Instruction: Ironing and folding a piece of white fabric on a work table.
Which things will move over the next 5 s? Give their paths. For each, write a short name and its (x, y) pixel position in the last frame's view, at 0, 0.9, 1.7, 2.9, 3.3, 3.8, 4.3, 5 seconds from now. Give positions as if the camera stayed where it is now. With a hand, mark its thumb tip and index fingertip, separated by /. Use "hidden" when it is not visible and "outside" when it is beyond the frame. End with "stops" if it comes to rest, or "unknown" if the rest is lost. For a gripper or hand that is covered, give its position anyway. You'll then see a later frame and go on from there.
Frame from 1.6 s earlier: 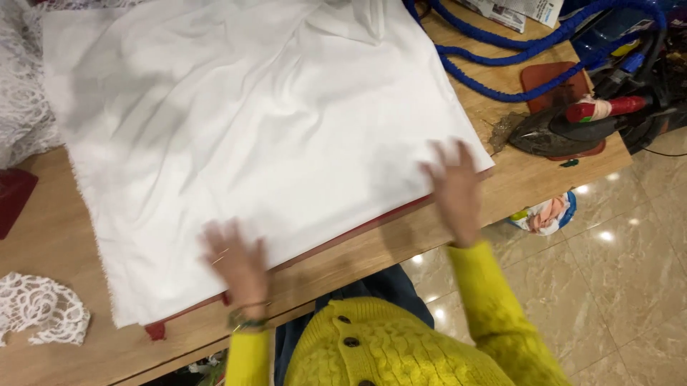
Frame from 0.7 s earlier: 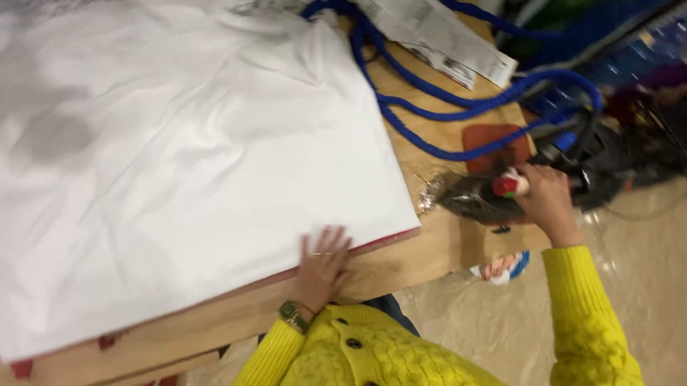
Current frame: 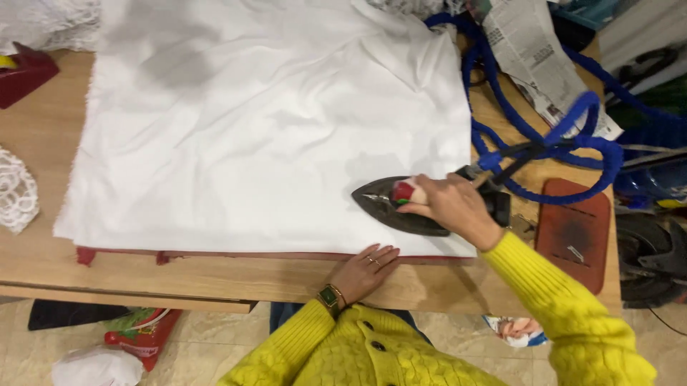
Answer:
steam iron with red handle and blue hose: (419, 204) (402, 198) (405, 199) (363, 204) (395, 224) (359, 219) (294, 214) (414, 231)
left hand: (388, 270)/(400, 261) (390, 271)/(397, 266) (391, 275)/(396, 271) (359, 271)/(363, 266) (239, 209)/(245, 187) (228, 202)/(210, 181) (198, 200)/(181, 179) (199, 199)/(180, 177)
right hand: (403, 216)/(420, 187) (381, 202)/(400, 178) (386, 205)/(401, 177) (339, 206)/(360, 183) (378, 232)/(396, 208) (337, 225)/(353, 199) (271, 222)/(290, 193) (405, 233)/(421, 205)

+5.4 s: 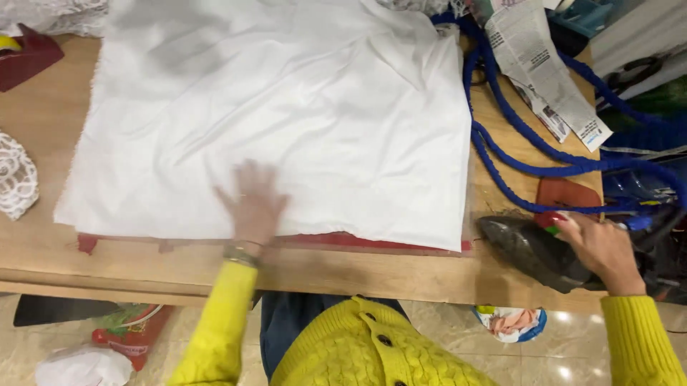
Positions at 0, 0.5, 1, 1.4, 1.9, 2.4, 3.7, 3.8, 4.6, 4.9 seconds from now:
steam iron with red handle and blue hose: (547, 247) (570, 250) (570, 250) (570, 250) (570, 250) (562, 244) (415, 209) (415, 210) (428, 212) (432, 206)
left hand: (284, 196)/(268, 166) (264, 190)/(245, 165) (266, 193)/(244, 169) (315, 198)/(304, 171) (304, 197)/(290, 170) (281, 196)/(265, 168) (274, 191)/(262, 169) stops
right hand: (557, 224)/(563, 221) (529, 221)/(546, 218) (474, 225)/(481, 230) (372, 215)/(374, 186) (497, 230)/(518, 205) (545, 244)/(571, 219) (391, 223)/(402, 201) (392, 225)/(404, 202) (408, 232)/(414, 206) (411, 222)/(419, 195)

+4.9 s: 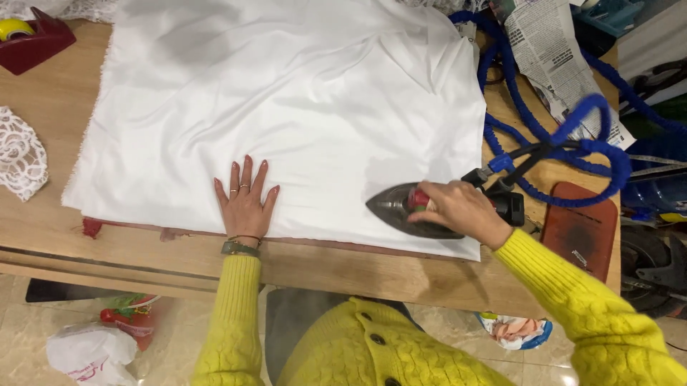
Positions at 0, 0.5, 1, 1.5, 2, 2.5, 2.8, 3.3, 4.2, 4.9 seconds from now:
steam iron with red handle and blue hose: (435, 209) (437, 216) (439, 211) (468, 256) (308, 209) (235, 195) (236, 191) (268, 192) (301, 195) (332, 198)
left hand: (277, 186)/(265, 164) (275, 187)/(264, 164) (275, 187)/(264, 163) (269, 186)/(257, 161) (169, 193)/(152, 170) (156, 183)/(144, 159) stops
right hand: (412, 224)/(422, 197) (415, 233)/(422, 206) (420, 222)/(423, 200) (458, 270)/(452, 239) (279, 221)/(284, 187) (181, 202)/(201, 179) (180, 188)/(206, 170) (215, 189)/(240, 173) (251, 196)/(277, 179) (308, 201)/(310, 177)

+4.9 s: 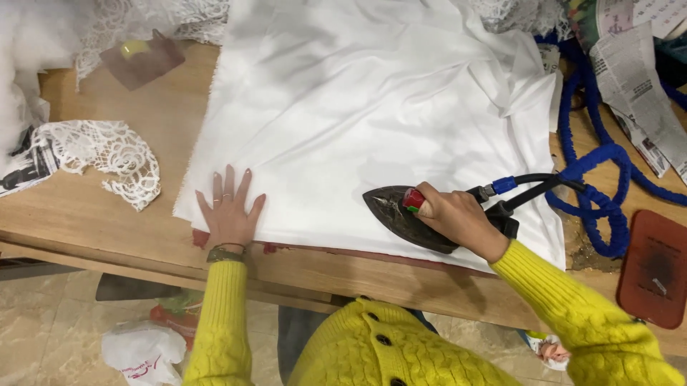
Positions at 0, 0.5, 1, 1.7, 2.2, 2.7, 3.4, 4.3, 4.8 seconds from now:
white fabric: (370, 129) (370, 129) (370, 129) (369, 131) (379, 145) (383, 133) (374, 132) (371, 174) (371, 186)
steam iron with red handle and blue hose: (426, 217) (480, 241) (643, 293) (659, 289) stops
left hand: (264, 195)/(250, 172) (262, 198)/(250, 171) (263, 197)/(247, 172) (203, 219)/(174, 217) (217, 242)/(219, 230) (221, 221)/(224, 217) (219, 218)/(225, 218) (208, 271)/(206, 264) (277, 233)/(281, 221)
right hand: (417, 220)/(420, 197) (484, 244)/(472, 224) (673, 292)/(665, 274) (566, 266)/(572, 261) (519, 280)/(505, 277) (520, 272)/(515, 268) (558, 280)/(565, 284) (569, 334)/(572, 338) (475, 258)/(486, 241)

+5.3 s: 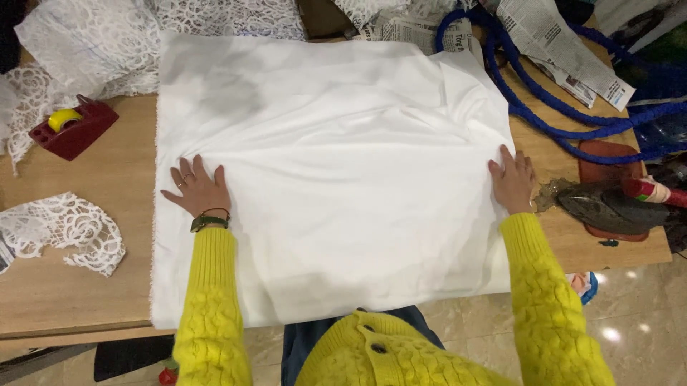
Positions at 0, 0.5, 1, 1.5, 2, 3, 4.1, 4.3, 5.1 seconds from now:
white fabric: (333, 177) (338, 180) (338, 180) (338, 180) (338, 180) (335, 183) (351, 179) stops
left hand: (223, 166)/(199, 159) (297, 170)/(286, 145) (259, 165)/(243, 143) (300, 179)/(279, 158) (433, 238)/(423, 208) (455, 162)/(455, 169) (514, 249)/(514, 209) (500, 257)/(493, 221) (498, 258)/(490, 224)
right hand: (487, 162)/(499, 147) (418, 162)/(419, 141) (558, 181)/(570, 198) (635, 181)/(616, 191) (504, 167)/(486, 170) (626, 240)/(643, 261) (679, 296)/(677, 293) (609, 228)/(610, 213) (478, 196)/(468, 179)

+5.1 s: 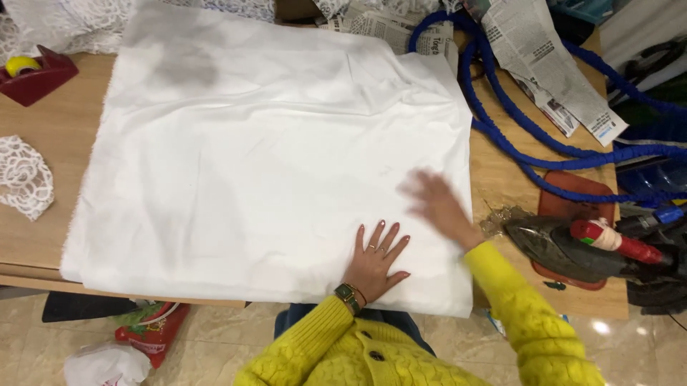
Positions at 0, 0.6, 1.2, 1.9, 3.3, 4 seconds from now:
left hand: (412, 275)/(410, 237) (429, 281)/(432, 263) (359, 189)/(352, 193) (132, 307)/(75, 319) (358, 198)/(358, 183) (398, 239)/(391, 210)
right hand: (413, 207)/(406, 188) (583, 252)/(617, 220) (579, 242)/(612, 220) (428, 142)/(444, 130) (373, 220)/(379, 195) (385, 186)/(379, 169)

